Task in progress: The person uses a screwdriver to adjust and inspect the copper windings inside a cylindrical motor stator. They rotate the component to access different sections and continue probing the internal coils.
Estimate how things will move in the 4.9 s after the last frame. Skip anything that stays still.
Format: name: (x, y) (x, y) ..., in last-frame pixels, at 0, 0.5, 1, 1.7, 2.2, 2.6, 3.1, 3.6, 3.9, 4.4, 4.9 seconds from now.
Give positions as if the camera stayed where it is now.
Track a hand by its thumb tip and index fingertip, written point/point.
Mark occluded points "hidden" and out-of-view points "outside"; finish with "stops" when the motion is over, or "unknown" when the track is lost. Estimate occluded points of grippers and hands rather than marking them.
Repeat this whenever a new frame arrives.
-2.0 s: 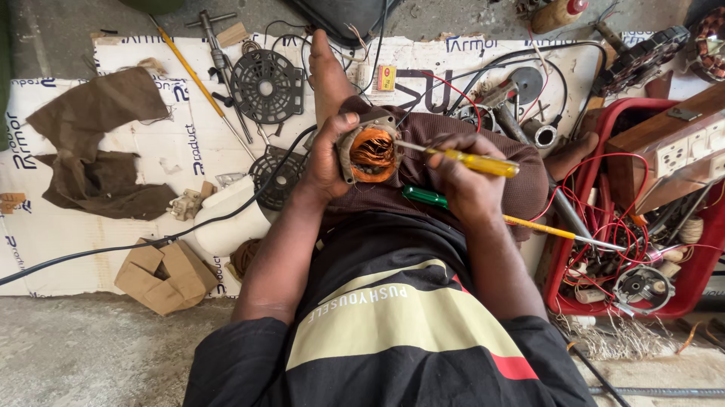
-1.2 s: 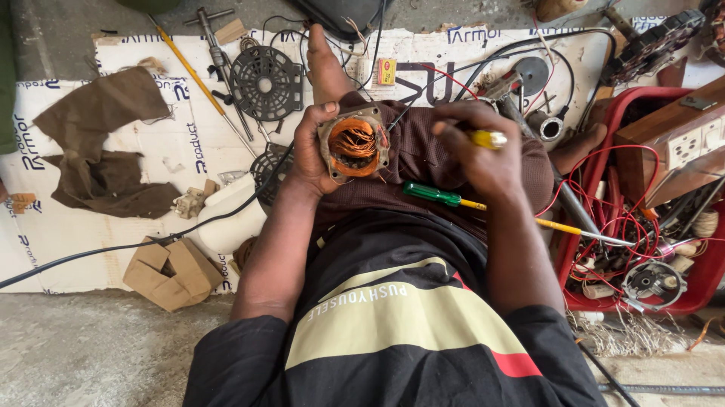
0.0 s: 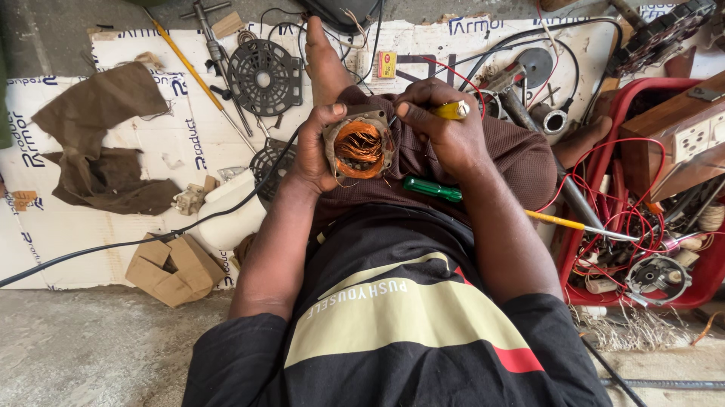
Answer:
motor stator with copper windings: (359, 146) (359, 134) (363, 147) (359, 123) (363, 126) (365, 119) (367, 106) stops
yellow-handled screwdriver: (446, 111) (427, 150) (401, 123) (513, 89) (436, 188) stops
left hand: (336, 107)/(377, 113) (336, 94)/(374, 100) (350, 106)/(377, 106) (320, 84)/(372, 97) (321, 81)/(382, 101) (322, 74)/(381, 89) (319, 68)/(358, 72) (317, 71)/(312, 41) (322, 69)/(336, 60) (318, 68)/(311, 38) (321, 76)/(379, 90)
right hand: (399, 111)/(401, 109) (380, 160)/(382, 108) (368, 131)/(368, 85) (500, 109)/(505, 87) (413, 129)/(426, 87) (410, 81)/(414, 63) (446, 144)/(453, 134) (375, 148)/(383, 122) (367, 157)/(369, 142) (398, 166)/(420, 141) (389, 140)/(395, 126)

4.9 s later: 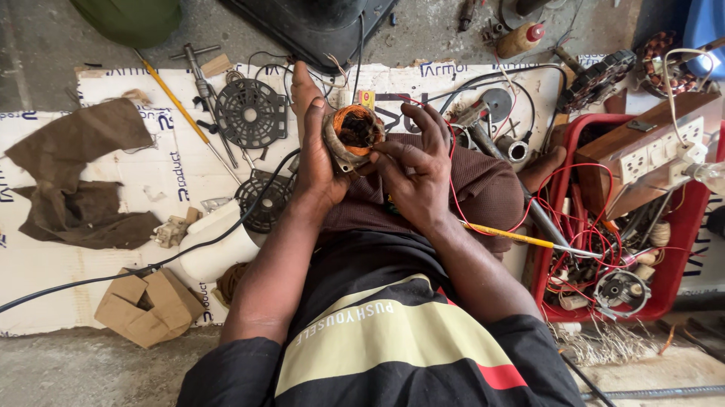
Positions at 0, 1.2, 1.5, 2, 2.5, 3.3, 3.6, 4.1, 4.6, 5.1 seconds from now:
motor stator with copper windings: (353, 135) (353, 138) (353, 138) (352, 139) (350, 141) (349, 142) (349, 143) (351, 142) (350, 142) (350, 154)
left hand: (312, 104)/(363, 117) (313, 106)/(364, 119) (313, 106)/(363, 118) (314, 107)/(362, 117) (318, 107)/(366, 118) (313, 110)/(361, 124) (314, 111)/(360, 125) (314, 112)/(361, 123) (316, 108)/(364, 121) (325, 115)/(364, 130)
right hand: (376, 161)/(380, 148) (413, 128)/(403, 122) (416, 136)/(412, 135) (412, 121)/(408, 116) (406, 104)/(398, 101) (417, 150)/(424, 126) (418, 141)/(418, 130) (426, 127)/(420, 128) (406, 107)/(418, 90) (356, 130)/(353, 123)

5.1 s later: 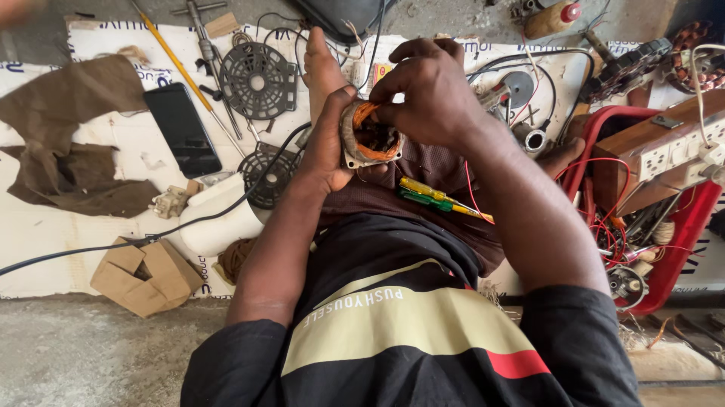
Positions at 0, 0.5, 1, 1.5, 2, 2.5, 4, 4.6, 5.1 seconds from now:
motor stator with copper windings: (370, 133) (369, 134) (363, 128) (342, 118) (356, 119) (347, 111) (374, 124) (371, 113) (372, 112)
yellow-handled screwdriver: (433, 193) (433, 193) (433, 193) (433, 193) (425, 194) (433, 195) (486, 127) (457, 105) (443, 94)
left hand: (349, 88)/(387, 108) (349, 90)/(382, 106) (340, 82)/(378, 104) (317, 77)/(371, 106) (328, 79)/(373, 98) (317, 74)/(374, 102) (363, 76)/(376, 102) (355, 69)/(388, 109) (355, 67)/(382, 109)
right hand: (379, 108)/(377, 99) (367, 121)/(363, 99) (364, 106)/(364, 85) (461, 103)/(452, 103) (440, 197)/(445, 183) (436, 212)/(435, 191) (473, 130)/(500, 120) (440, 101)/(462, 105) (428, 92)/(445, 88)

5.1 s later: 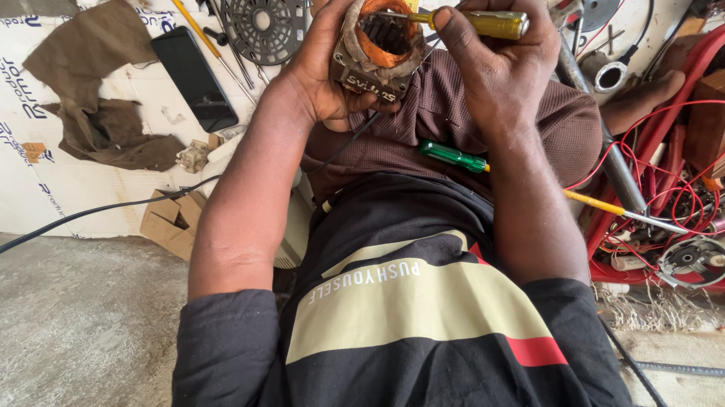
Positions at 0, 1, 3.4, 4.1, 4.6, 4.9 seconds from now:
motor stator with copper windings: (379, 47) (371, 47) (381, 50) (389, 58) stops
yellow-handled screwdriver: (464, 21) (448, 13) (408, 8) (476, 17) (490, 34) (471, 50)
right hand: (447, 17)/(471, 10) (435, 13)/outside outside (455, 13)/(471, 5) (479, 31)/(500, 26) (456, 43)/(478, 39)

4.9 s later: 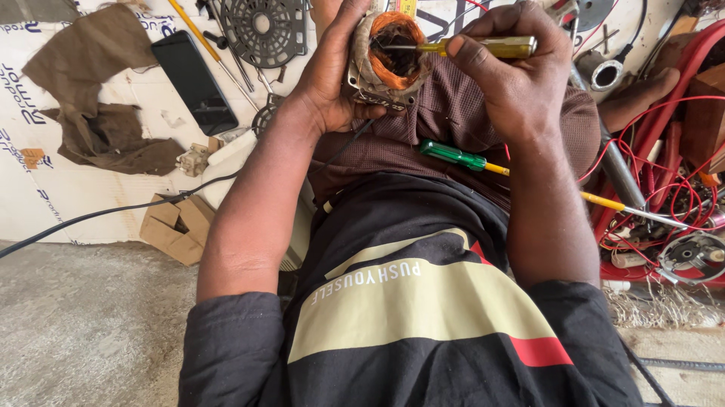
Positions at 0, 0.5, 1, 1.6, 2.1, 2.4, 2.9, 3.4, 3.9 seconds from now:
yellow-handled screwdriver: (470, 47) (470, 49) (471, 44) (456, 56) (461, 47) (459, 51) (459, 44) (470, 40) (462, 42)
right hand: (455, 40)/(477, 36) (461, 44)/(480, 43) (460, 36)/(476, 38) (447, 48)/(462, 44) (447, 39)/(465, 35) (445, 44)/(464, 38) (444, 37)/(462, 33) (452, 35)/(472, 33) (444, 35)/(466, 31)

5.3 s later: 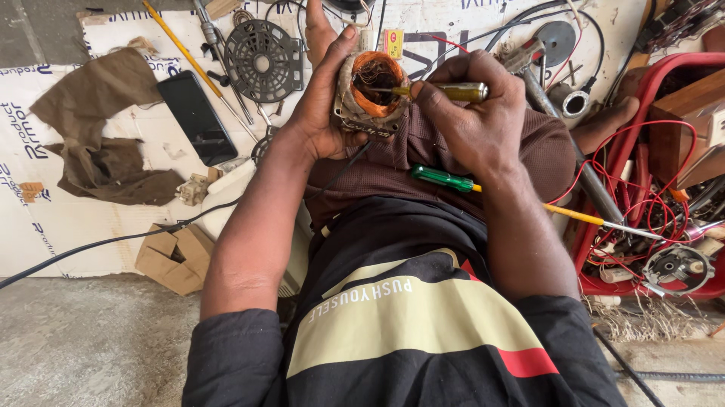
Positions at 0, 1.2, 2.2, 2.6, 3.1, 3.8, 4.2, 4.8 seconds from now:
motor stator with copper windings: (372, 93) (372, 93) (364, 97) (335, 110) (335, 119) (311, 92) (307, 92) (304, 94)
yellow-handled screwdriver: (434, 92) (432, 90) (583, 137) (541, 139) (530, 138) (452, 121) (444, 126) (442, 126)
left hand: (346, 39)/(386, 81) (345, 35)/(381, 76) (328, 67)/(363, 79) (309, 98)/(322, 82) (322, 127)/(315, 87) (260, 72)/(299, 59) (256, 72)/(312, 65) (254, 76)/(307, 67)
right hand: (420, 88)/(437, 81) (421, 89)/(438, 85) (619, 86)/(596, 96) (550, 109)/(543, 112) (530, 109)/(527, 115) (422, 127)/(425, 124) (413, 131)/(416, 132) (414, 131)/(417, 133)

